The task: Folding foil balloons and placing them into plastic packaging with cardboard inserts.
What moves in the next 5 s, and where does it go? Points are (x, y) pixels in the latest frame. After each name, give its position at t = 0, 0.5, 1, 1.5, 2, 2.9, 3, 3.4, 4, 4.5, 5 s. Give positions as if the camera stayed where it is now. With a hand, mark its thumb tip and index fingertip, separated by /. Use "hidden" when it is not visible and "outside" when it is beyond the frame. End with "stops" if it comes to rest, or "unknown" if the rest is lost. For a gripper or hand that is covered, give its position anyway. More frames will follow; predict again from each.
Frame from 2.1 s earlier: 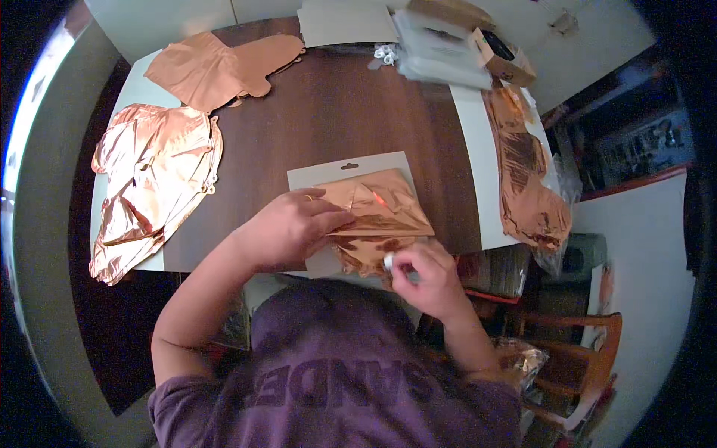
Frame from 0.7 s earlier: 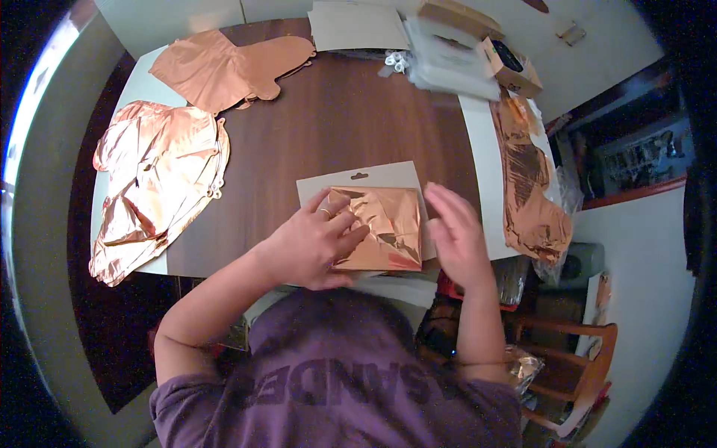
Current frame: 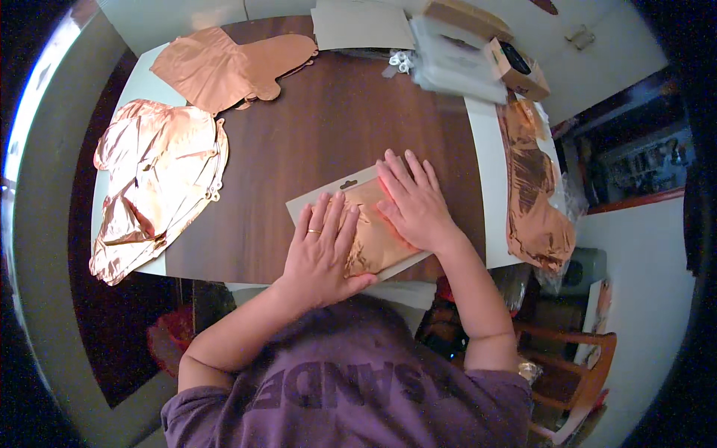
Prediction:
folded rose gold foil balloons: (370, 230) (387, 252) (388, 249) (424, 239) (442, 240) (426, 282) (424, 292) (400, 314) (386, 301) (397, 280) (387, 274)
cardboard insert with hang slot: (363, 224) (376, 242) (378, 241) (419, 237) (438, 235) (417, 279) (415, 287) (390, 315) (376, 301) (388, 278) (378, 270)
clear plastic bag with warning text: hidden hidden hidden hidden hidden (345, 194) (354, 203) (348, 207) (349, 203) (320, 205) (339, 208)
left hand: (375, 279)/(352, 207) (373, 304)/(365, 229) (375, 303)/(365, 225) (409, 143)/(414, 103) (445, 70)/(439, 63) (350, 232)/(353, 183) (349, 241)/(353, 198) (344, 225)/(339, 216) (343, 227)/(341, 219) (336, 244)/(329, 238) (348, 260)/(349, 252)
right hand: (379, 203)/(382, 166) (406, 299)/(404, 300) (392, 285)/(373, 282) (438, 262)/(425, 256) (453, 265)/(452, 251) (448, 303)/(447, 275) (446, 312)/(443, 281) (426, 319)/(413, 312) (416, 309)/(406, 288) (418, 295)/(412, 275) (393, 301)/(388, 289)

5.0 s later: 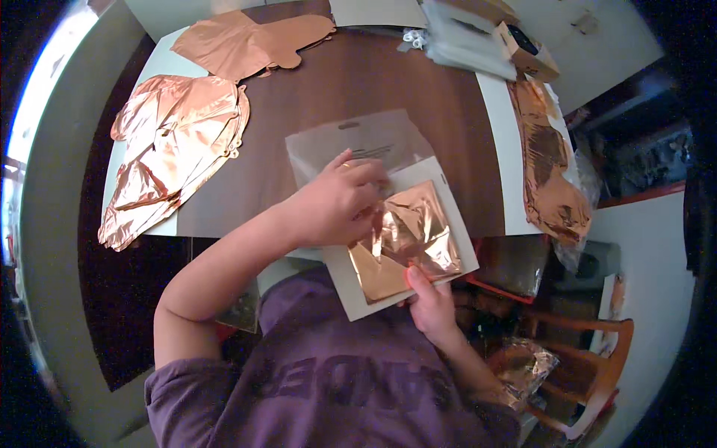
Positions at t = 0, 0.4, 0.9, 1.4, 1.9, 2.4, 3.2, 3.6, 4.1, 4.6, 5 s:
folded rose gold foil balloons: (406, 241) (398, 239) (366, 260) (370, 300) (384, 238) (392, 221) (392, 204) (389, 212) (389, 199) (379, 190) (378, 187)
cardboard insert with hang slot: (397, 237) (393, 234) (361, 253) (368, 286) (379, 229) (388, 213) (383, 196) (380, 203) (386, 191) (373, 184) (371, 185)
clear plastic bag with warning text: (358, 166) (375, 141) (353, 202) (368, 268) (379, 226) (388, 212) (382, 197) (380, 203) (385, 192) (373, 184) (371, 185)
left hand: (367, 219)/(368, 210) (327, 195)/(300, 154) (325, 246)/(329, 230) (308, 267)/(326, 281) (331, 294)/(301, 230) (369, 275)/(382, 222) (405, 190)/(385, 137) (388, 213)/(375, 144) (364, 246)/(374, 198) (366, 245)/(372, 198) (365, 247)/(375, 203)
right hand: (412, 268)/(406, 257) (403, 270)/(392, 269) (383, 307)/(376, 293) (433, 271)/(417, 266) (415, 291)/(439, 243) (416, 282)/(401, 262) (392, 254)/(382, 247) (390, 257)/(381, 250) (395, 251)/(384, 250) (408, 234)/(428, 203) (424, 125)/(423, 118)

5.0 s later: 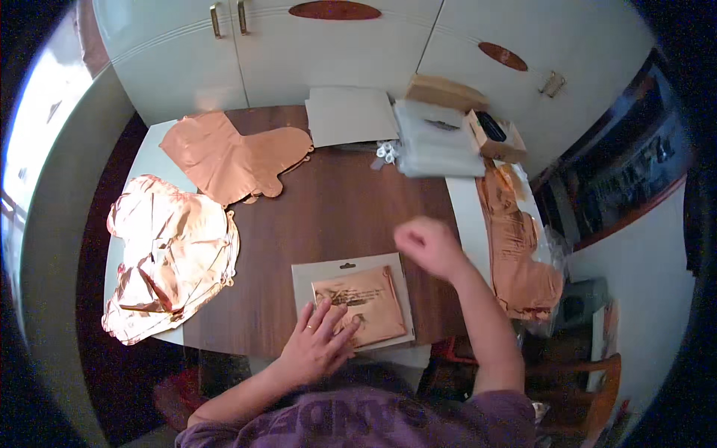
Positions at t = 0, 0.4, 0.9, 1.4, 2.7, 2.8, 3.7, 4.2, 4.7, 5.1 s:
left hand: (351, 353)/(357, 319) (353, 359)/(356, 324) (355, 357)/(356, 322) (352, 357)/(355, 322) (353, 342)/(361, 328) (349, 341)/(358, 326) (358, 344)/(377, 331) (359, 349)/(377, 331) (360, 361)/(364, 357) (207, 384)/(204, 383)
right hand: (397, 247)/(398, 238) (387, 169)/(386, 168) (370, 160)/(371, 162) (367, 224)/(368, 220) (404, 341)/(408, 320) (402, 339)/(407, 323) (411, 353)/(416, 348) (397, 374)/(404, 369) (389, 354)/(395, 347) (389, 354)/(397, 350)

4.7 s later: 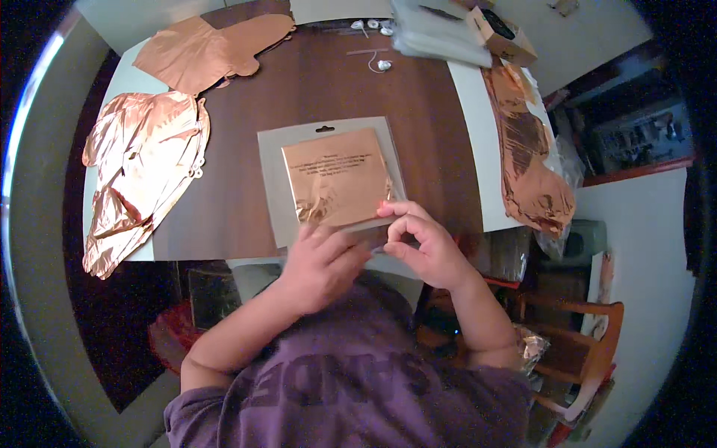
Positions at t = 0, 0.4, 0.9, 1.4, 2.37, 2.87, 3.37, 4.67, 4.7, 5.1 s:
folded rose gold foil balloons: (338, 179) (343, 178) (346, 181) (348, 181) (343, 193) (388, 253) (429, 194) hidden hidden hidden
cardboard insert with hang slot: (332, 178) (337, 176) (341, 178) (342, 178) (337, 190) (382, 240) (423, 188) hidden hidden hidden
clear plastic bag with warning text: (332, 181) (337, 179) (341, 180) (342, 181) (337, 190) (382, 240) (423, 188) hidden hidden hidden
letter A foil balloon: (143, 168) (143, 168) (143, 168) (143, 168) (143, 168) (143, 168) (143, 168) (139, 166) (138, 166) (133, 157)
left hand: (350, 262)/(355, 256) (201, 312)/(198, 313) (186, 297)/(173, 297) (222, 284)/(204, 283) (310, 268)/(326, 224) (326, 298)/(353, 287) (310, 238)/(311, 203) (154, 228)/(150, 214) (152, 229)/(149, 216) (167, 184)/(161, 179)
right hand: (385, 252)/(393, 244) (385, 253)/(394, 248) (392, 262)/(403, 255) (398, 256)/(392, 216) (392, 229)/(410, 206) (455, 196)/(451, 189) (485, 225)/(472, 207) (435, 253)/(443, 249) (434, 262)/(441, 258) (227, 171)/(204, 143)

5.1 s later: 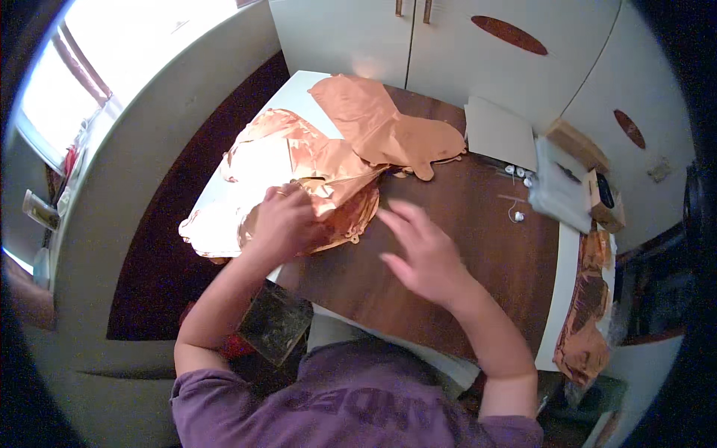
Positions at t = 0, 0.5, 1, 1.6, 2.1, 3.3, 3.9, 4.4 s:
letter A foil balloon: (291, 181) (391, 238) (435, 273) (394, 274) stops
number 1 foil balloon: (586, 308) (586, 308) (586, 308) (586, 308) (593, 316) (626, 288) (460, 259) (458, 253)
small white ribbon coil: (519, 216) (519, 216) (519, 216) (524, 183) (525, 196) stops
left hand: (318, 227)/(314, 220) (391, 348)/(402, 326) (421, 280)/(427, 242) (421, 192)/(423, 175) (388, 165)/(390, 149) (535, 248)/(546, 233) (407, 269)/(419, 243) (406, 271)/(418, 244)
right hand: (390, 255)/(385, 226) (474, 244)/(461, 232) (504, 262)/(510, 247) (516, 202)/(519, 192) (580, 262)/(584, 268) (621, 264)/(624, 257) (458, 220)/(465, 216) (462, 247)/(482, 225)

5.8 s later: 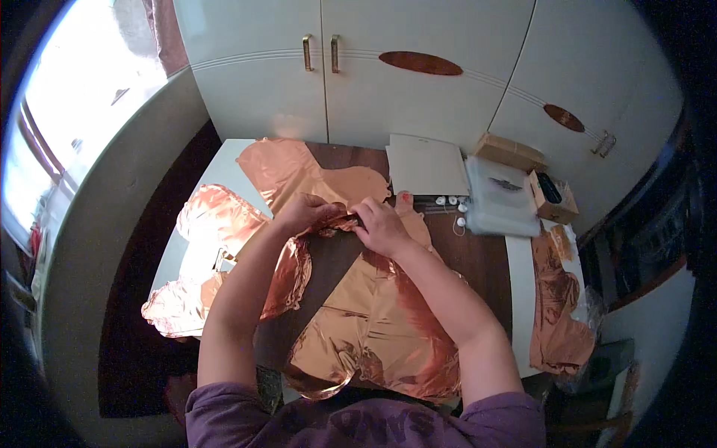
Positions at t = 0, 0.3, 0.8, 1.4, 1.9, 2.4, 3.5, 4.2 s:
rose gold foil letter balloon: (308, 181) (308, 182) (307, 179) (309, 177) (241, 117) (217, 91) (165, 92) (395, 307)
left hand: (337, 209)/(333, 214) (329, 192)/(334, 190) (326, 212)/(326, 203) (329, 201)/(322, 202) (200, 88)/(197, 92) (157, 16)/(158, 18) (124, 89)/(124, 97) (393, 360)/(412, 335)
right hand: (357, 226)/(354, 210) (353, 226)/(350, 223) (346, 208)/(351, 207) (339, 201)/(345, 200) (338, 224)/(353, 194) (346, 210)/(362, 186) (308, 183)/(313, 174) (453, 361)/(450, 353)

